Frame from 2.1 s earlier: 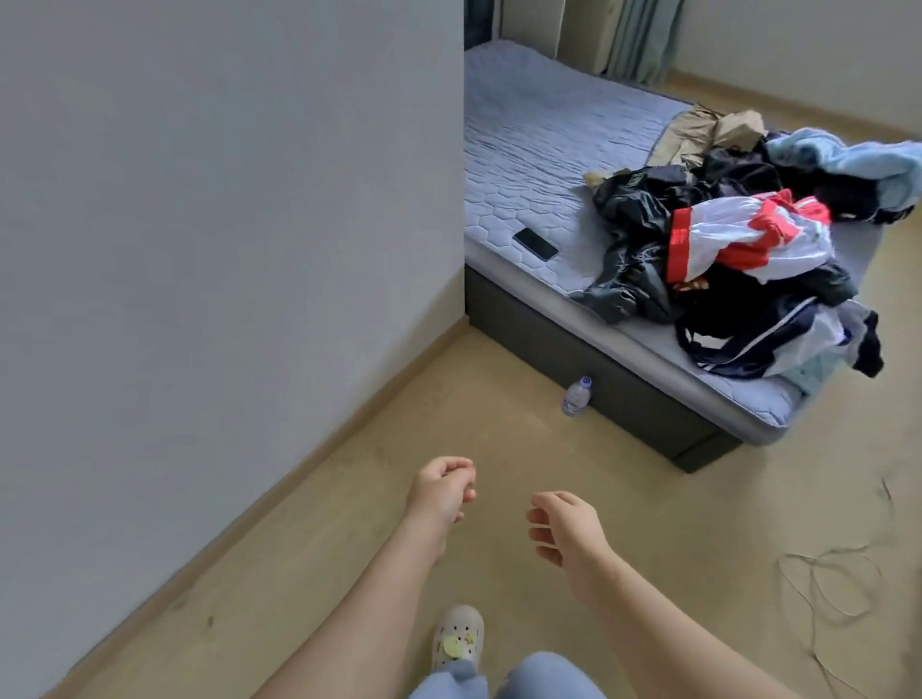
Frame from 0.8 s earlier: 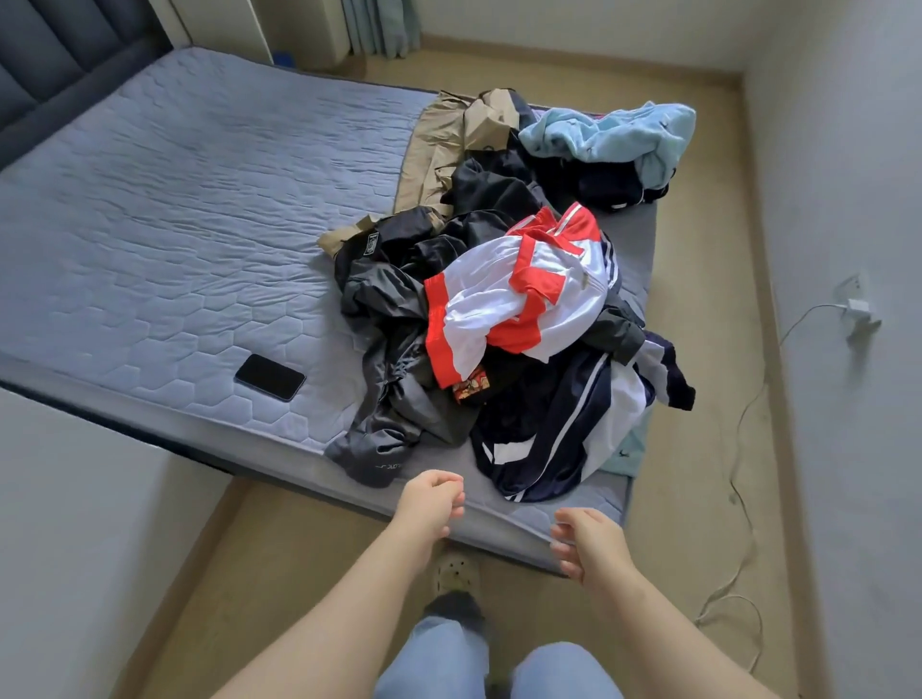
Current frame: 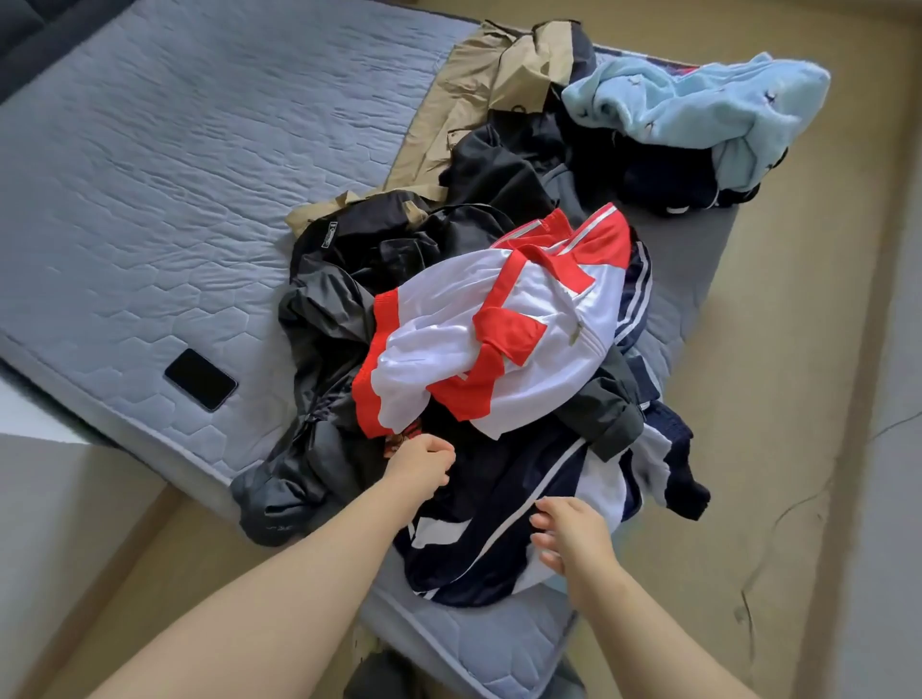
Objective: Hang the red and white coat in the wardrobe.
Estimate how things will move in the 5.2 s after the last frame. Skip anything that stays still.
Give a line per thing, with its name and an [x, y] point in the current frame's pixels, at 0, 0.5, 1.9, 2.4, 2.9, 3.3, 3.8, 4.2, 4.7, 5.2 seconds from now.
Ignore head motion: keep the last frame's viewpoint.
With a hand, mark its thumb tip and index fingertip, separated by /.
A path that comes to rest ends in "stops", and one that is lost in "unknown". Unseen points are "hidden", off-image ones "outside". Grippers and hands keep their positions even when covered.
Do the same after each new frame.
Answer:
red and white coat: [490, 329] [500, 323] [386, 657] outside outside hidden hidden hidden hidden hidden
left hand: [444, 452]/[455, 449] [527, 353]/[512, 350] outside unknown
right hand: [539, 512]/[541, 514] [617, 489]/[615, 492] [310, 688]/[340, 557] outside outside unknown

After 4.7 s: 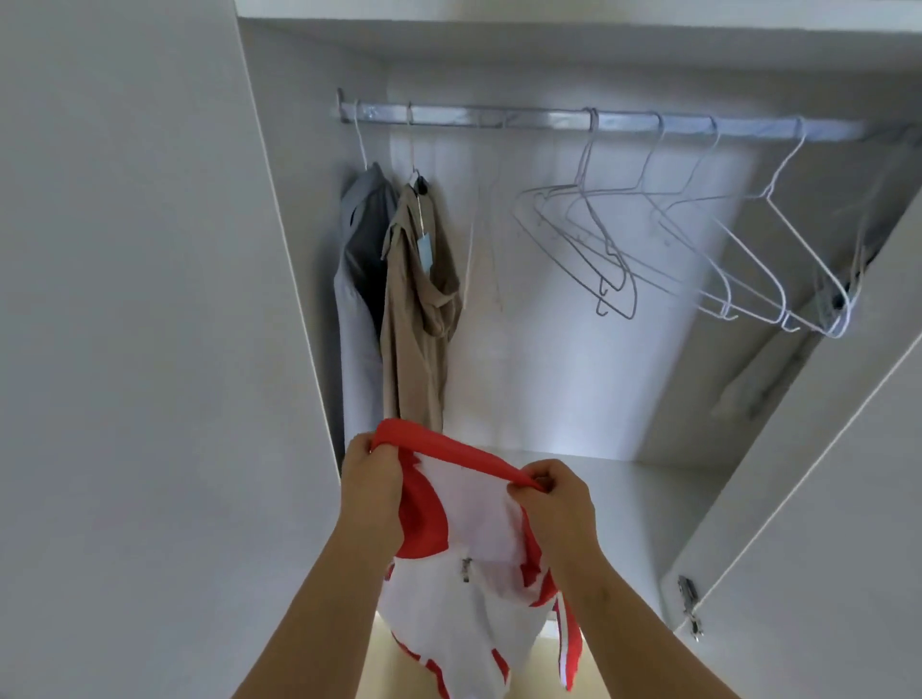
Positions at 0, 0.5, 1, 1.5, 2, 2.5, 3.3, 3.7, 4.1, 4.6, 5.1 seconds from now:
red and white coat: [464, 555] [421, 380] [426, 334] [431, 325] [423, 355] [459, 385] [541, 430] [521, 425] [471, 413] [471, 410] [518, 408]
white wire hanger: [473, 231] [473, 231] [474, 227] [462, 212] [463, 267] [490, 334] [599, 376] [595, 398] [589, 410] [563, 420] [570, 402]
left hand: [391, 443]/[397, 435] [395, 280]/[393, 283] [382, 249]/[384, 249] [389, 254]/[393, 247] [406, 261]/[402, 272] [456, 289]/[467, 254] [528, 330]/[533, 319] [518, 324]/[513, 328] [459, 285]/[452, 291] [494, 304]/[485, 307] [576, 354]/[564, 353]
right hand: [513, 486]/[511, 477] [479, 307]/[468, 298] [456, 259]/[473, 246] [468, 219]/[462, 210] [470, 277]/[467, 275] [503, 361]/[500, 365] [609, 396]/[626, 390] [619, 363]/[625, 399] [615, 375]/[629, 401] [590, 370]/[604, 395] [598, 343]/[592, 369]

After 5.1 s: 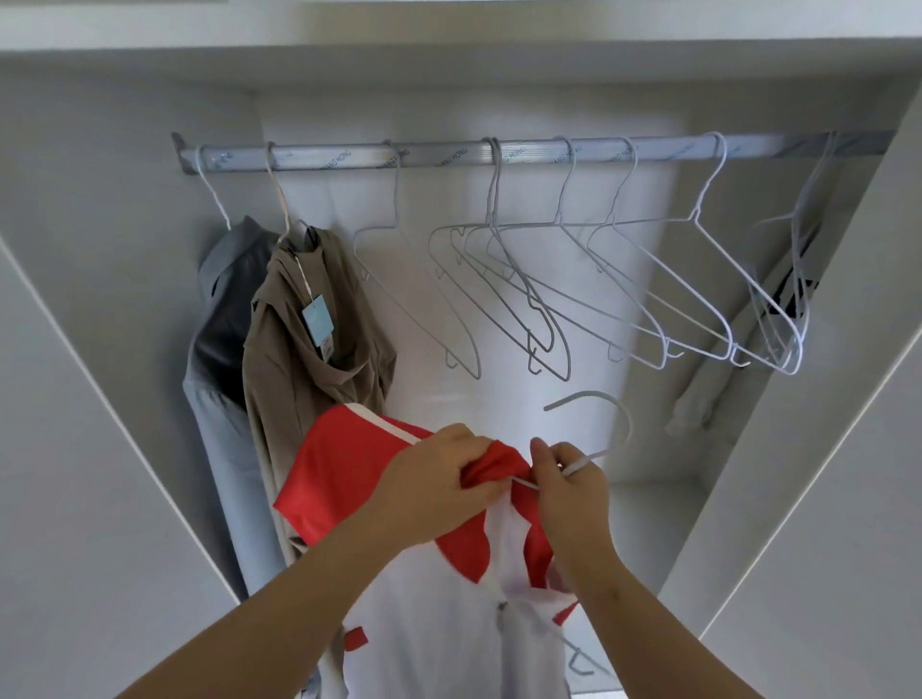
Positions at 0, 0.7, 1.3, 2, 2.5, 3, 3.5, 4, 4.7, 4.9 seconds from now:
red and white coat: [439, 562] [418, 564] [403, 558] [405, 574] [381, 575] [393, 583] [411, 582] [442, 563] [469, 579] [466, 592]
white wire hanger: [511, 519] [492, 445] [476, 408] [365, 450] [358, 467] [348, 485] [390, 492] [399, 469] [484, 491] [470, 498]
left hand: [507, 471]/[494, 465] [451, 399]/[437, 385] [405, 349]/[393, 351] [308, 405]/[304, 403] [327, 400]/[327, 398] [322, 403]/[328, 414] [408, 445]/[387, 455] [383, 409]/[382, 408] [381, 472]/[374, 459] [441, 463]/[443, 448]
right hand: [535, 440]/[531, 479] [567, 443]/[570, 466] [501, 519]/[496, 517] [552, 495]/[563, 484] [558, 463]/[574, 500] [576, 455]/[584, 489] [605, 436]/[609, 454] [570, 414]/[561, 413] [562, 424]/[567, 481] [539, 432]/[549, 489]

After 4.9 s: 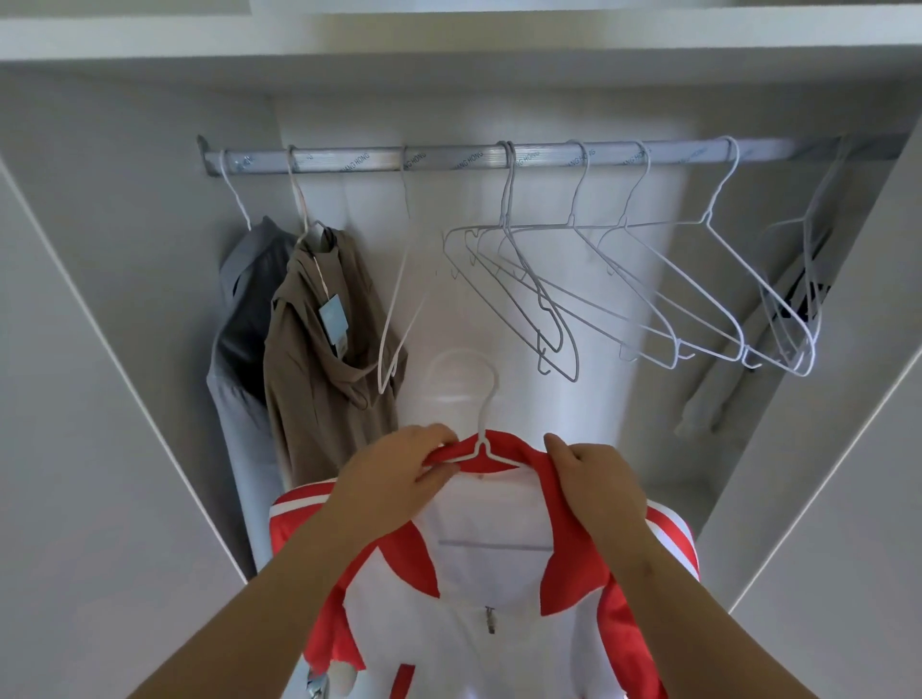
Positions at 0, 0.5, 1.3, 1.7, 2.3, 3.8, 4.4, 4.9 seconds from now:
red and white coat: [483, 584] [507, 582] [543, 582] [556, 584] [383, 546] [367, 350] [362, 372] [357, 384]
white wire hanger: [486, 493] [525, 491] [555, 500] [508, 489] [365, 446] [360, 212] [359, 237] [348, 228]
thin pale wire hanger: [403, 303] [403, 303] [403, 303] [403, 303] [403, 303] [455, 298] [441, 304] [445, 302]
left hand: [459, 458]/[459, 444] [488, 441]/[485, 436] [468, 449]/[479, 420] [510, 469]/[513, 489] [365, 481]/[383, 477] [361, 216]/[369, 221] [375, 266]/[363, 248] [353, 310]/[332, 269]
right hand: [554, 429]/[563, 485] [569, 413]/[576, 470] [619, 464]/[625, 512] [534, 505]/[517, 534] [438, 429]/[424, 432] [445, 311]/[434, 306] [429, 309]/[414, 310] [412, 332]/[403, 325]

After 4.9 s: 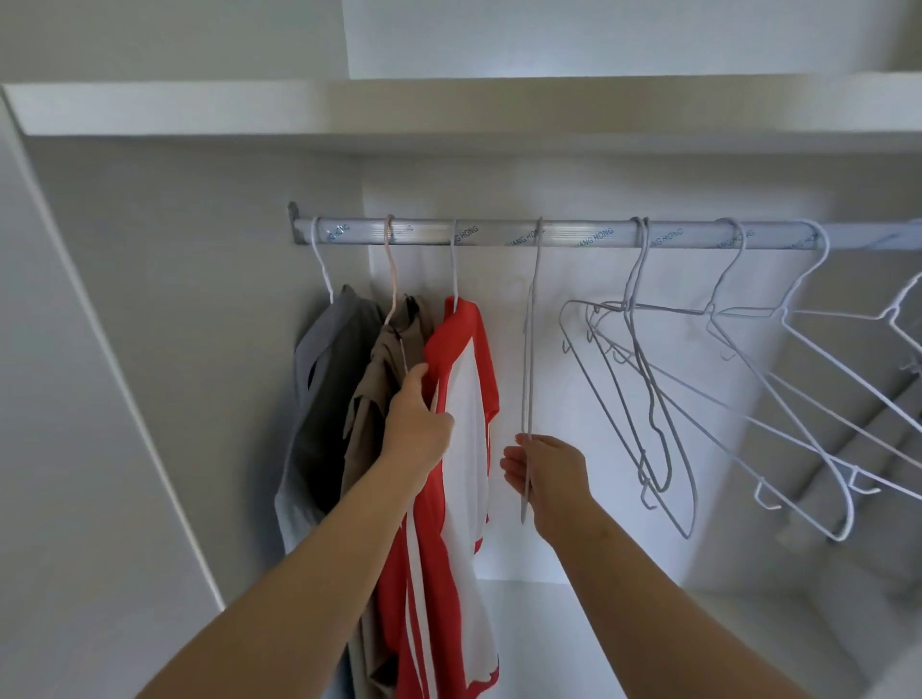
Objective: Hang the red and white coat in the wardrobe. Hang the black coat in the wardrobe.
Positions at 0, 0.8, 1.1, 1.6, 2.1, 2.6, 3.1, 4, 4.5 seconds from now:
red and white coat: [447, 504] [475, 560] [475, 560] hidden hidden hidden hidden hidden hidden
white wire hanger: [455, 317] [476, 340] hidden hidden hidden hidden hidden hidden hidden
thin pale wire hanger: [529, 382] [539, 358] [539, 358] hidden hidden hidden hidden hidden hidden
left hand: [446, 409]/[423, 356] outside outside unknown
right hand: [519, 443]/[511, 437] outside outside unknown

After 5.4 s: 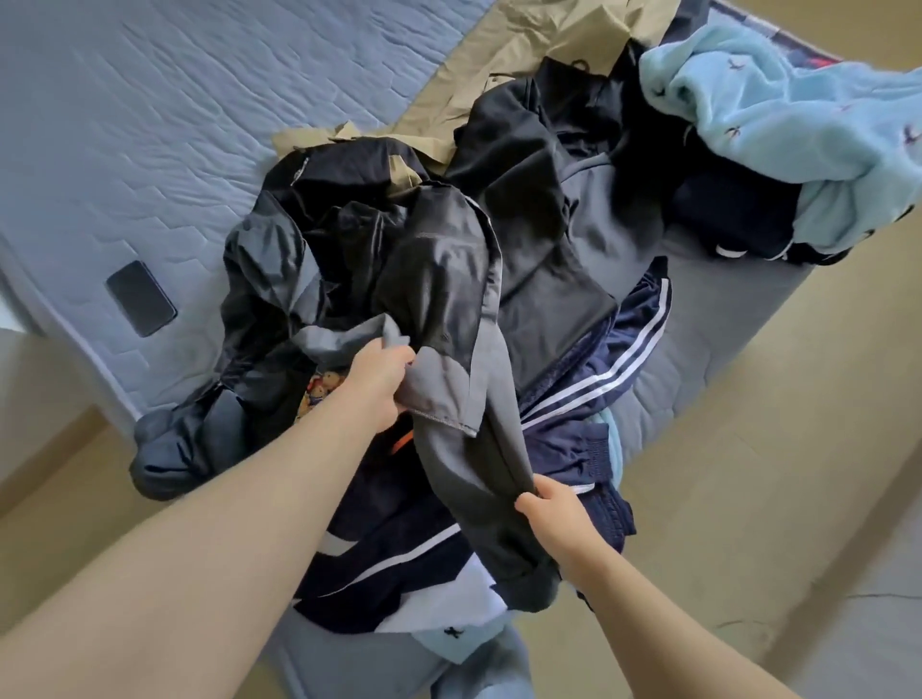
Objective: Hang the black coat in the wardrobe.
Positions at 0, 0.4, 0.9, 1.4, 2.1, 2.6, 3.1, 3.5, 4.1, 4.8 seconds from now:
black coat: [425, 346] [372, 428] [308, 492] [237, 524] [215, 520] [14, 426] outside outside outside outside
left hand: [408, 350]/[410, 334] [265, 618]/[320, 592] [103, 580]/[113, 547] outside outside unknown
right hand: [523, 501]/[512, 501] [353, 448]/[393, 400] outside/[86, 698] [98, 594]/[40, 582] [49, 526]/[13, 522] unknown

